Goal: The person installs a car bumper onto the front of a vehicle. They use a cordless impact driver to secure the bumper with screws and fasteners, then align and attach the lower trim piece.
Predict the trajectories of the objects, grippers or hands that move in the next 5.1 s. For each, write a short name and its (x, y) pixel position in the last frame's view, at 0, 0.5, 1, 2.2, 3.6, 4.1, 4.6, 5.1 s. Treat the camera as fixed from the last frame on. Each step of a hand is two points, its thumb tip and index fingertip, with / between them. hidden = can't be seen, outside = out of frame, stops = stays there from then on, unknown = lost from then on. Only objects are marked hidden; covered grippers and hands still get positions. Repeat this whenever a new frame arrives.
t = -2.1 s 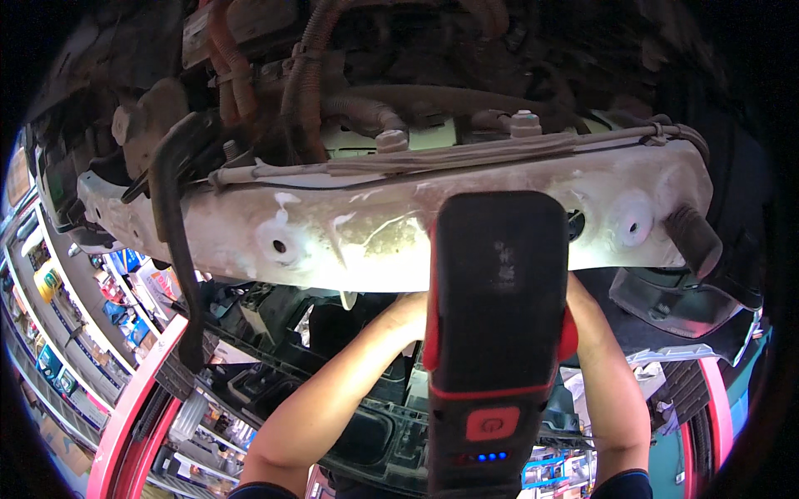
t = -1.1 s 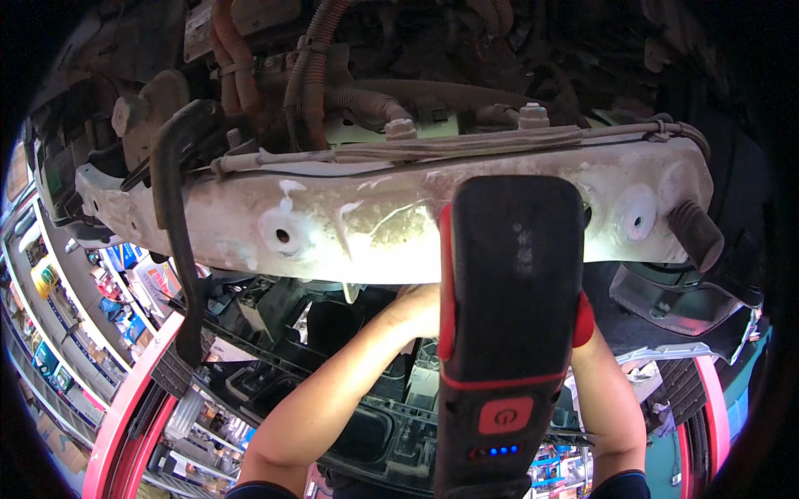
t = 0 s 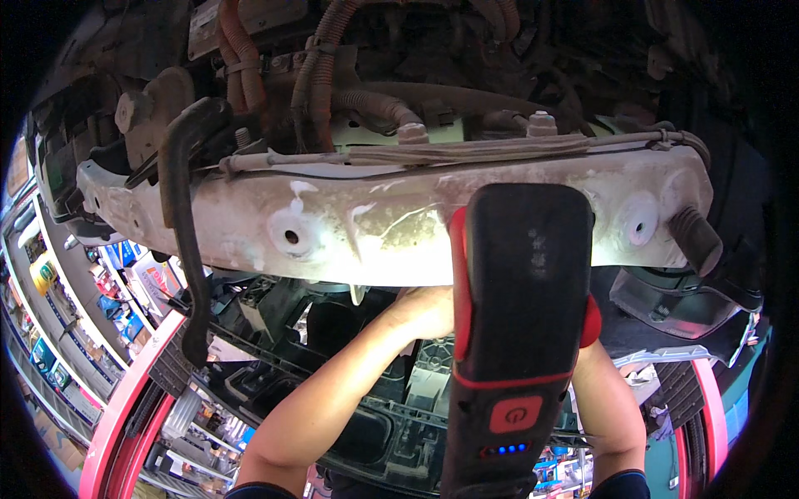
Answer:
left hand: (480, 304)/(471, 282) (479, 294)/(470, 266) (484, 298)/(478, 274) (477, 305)/(473, 276) (467, 304)/(477, 278) (464, 294)/(467, 266) (478, 277)/(475, 268) (480, 276)/(473, 271)
right hand: (503, 264)/(502, 249) (495, 273)/(495, 244) (496, 279)/(494, 256) (488, 274)/(488, 253) (510, 283)/(502, 282) (497, 268)/(498, 258) (493, 286)/(492, 263) (487, 295)/(483, 287)

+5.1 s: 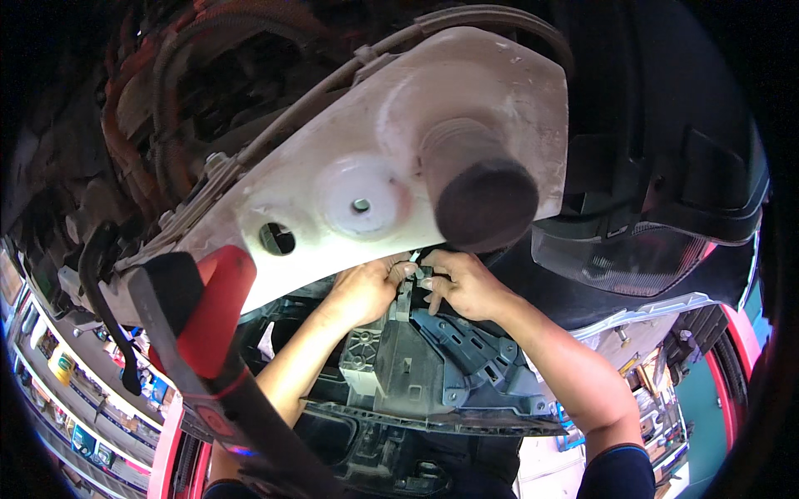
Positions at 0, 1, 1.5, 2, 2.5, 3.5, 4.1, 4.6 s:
thin black cable with small white end fitting: (415, 258) (437, 266) (431, 265) (425, 263) hidden hidden hidden hidden
right hand: (426, 284)/(422, 276) (464, 279)/(449, 260) (482, 262)/(462, 244) (455, 272)/(446, 258) (445, 269)/(433, 250) (449, 259)/(430, 246) (451, 296)/(436, 283) (424, 256)/(419, 235)

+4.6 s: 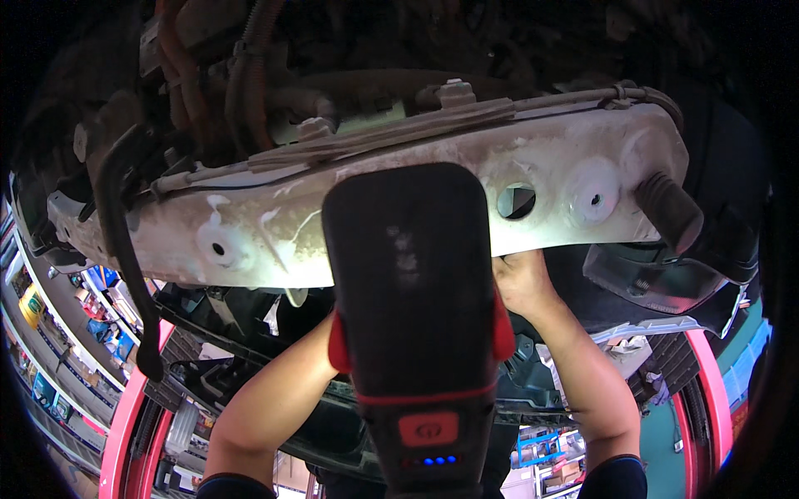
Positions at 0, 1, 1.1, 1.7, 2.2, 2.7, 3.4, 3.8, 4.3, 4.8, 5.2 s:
thin black cable with small white end fitting: hidden hidden hidden hidden hidden hidden (484, 270) (460, 272) (463, 257) (460, 254) hidden
left hand: (452, 267)/(446, 244) (446, 268)/(444, 249) (447, 268)/(445, 249) (453, 277)/(449, 253) (457, 273)/(451, 248) (452, 268)/(451, 237) (432, 275)/(439, 259) (420, 279)/(434, 264) (422, 278)/(437, 263) (430, 274)/(432, 233) (431, 271)/(432, 241)
right hand: (469, 248)/(468, 227) (468, 257)/(463, 230) (468, 258)/(463, 231) (453, 265)/(448, 239) (461, 261)/(459, 234) (463, 256)/(458, 238) (494, 255)/(481, 266) (463, 264)/(468, 263) (468, 253)/(476, 243) (460, 250)/(463, 236) (460, 255)/(457, 226)

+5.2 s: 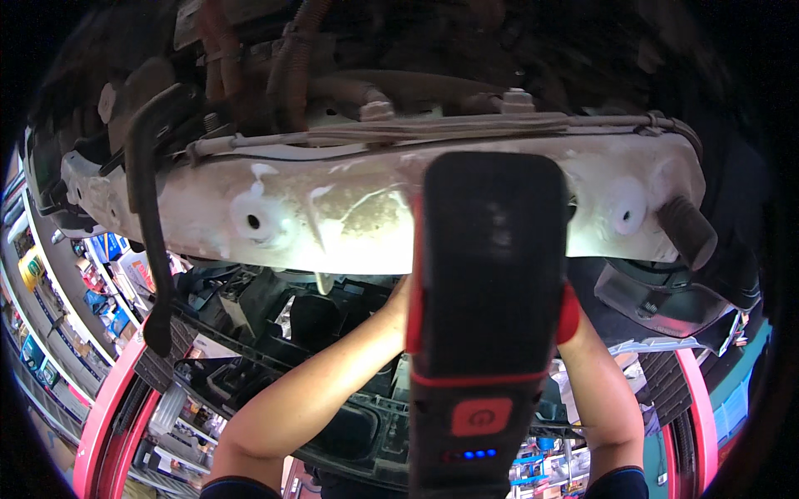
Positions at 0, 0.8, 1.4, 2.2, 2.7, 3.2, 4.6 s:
left hand: (454, 279)/(457, 249) (463, 277)/(464, 248) (468, 274)/(468, 246) (466, 289)/(463, 262) (464, 295)/(463, 263) (464, 295)/(462, 263) (458, 290)/(458, 258)
right hand: (484, 266)/(484, 237) (482, 259)/(475, 246) (485, 264)/(479, 250) (480, 264)/(475, 249) (485, 282)/(483, 266) (491, 290)/(490, 269) (479, 272)/(484, 243)

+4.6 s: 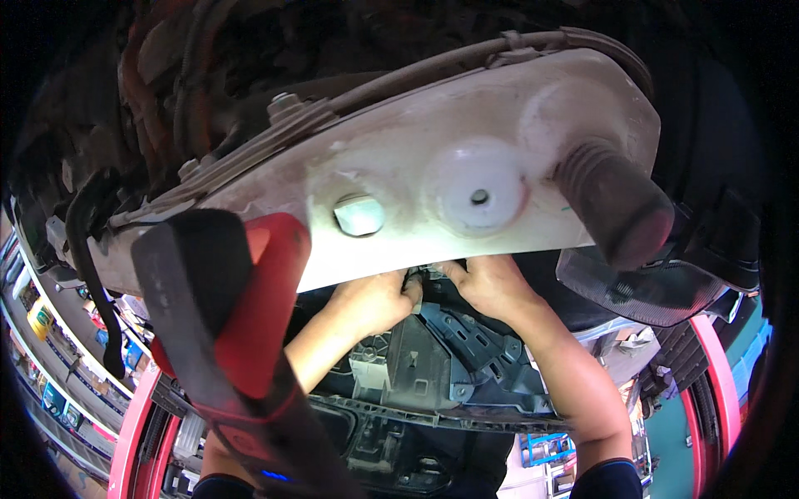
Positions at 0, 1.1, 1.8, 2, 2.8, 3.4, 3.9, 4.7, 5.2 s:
thin black cable with small white end fitting: (434, 267) (441, 254) (447, 264) (446, 263) (447, 256) (456, 260) (467, 247) hidden hidden
right hand: (440, 262)/(442, 231) (438, 261)/(442, 250) (443, 271)/(446, 261) (444, 270)/(447, 262) (441, 262)/(446, 253) (450, 269)/(453, 266) (433, 268)/(439, 265) (443, 260)/(442, 249) (440, 249)/(438, 228)

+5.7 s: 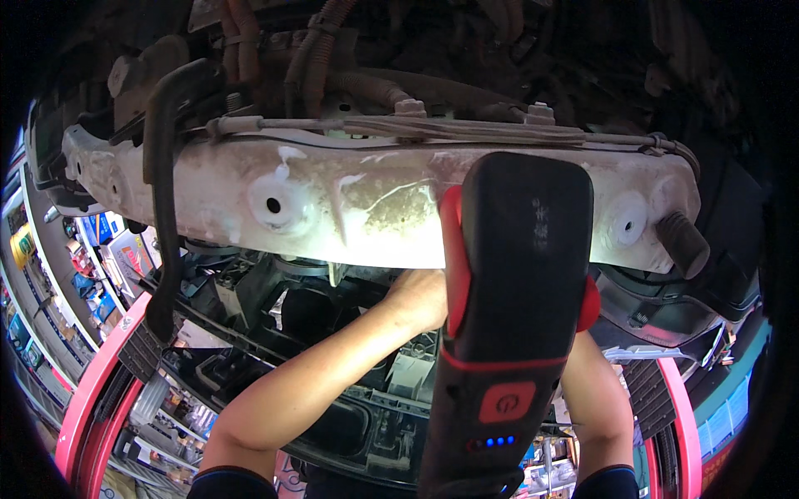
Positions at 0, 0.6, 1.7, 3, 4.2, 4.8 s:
left hand: (456, 285)/(463, 260) (449, 285)/(460, 267) (451, 286)/(463, 267) (461, 287)/(469, 265) (453, 283)/(464, 269) (460, 286)/(471, 274)
right hand: (468, 270)/(469, 246) (474, 273)/(465, 252) (472, 276)/(469, 263) (478, 281)/(475, 274) (497, 284)/(500, 285) (500, 288)/(498, 283)

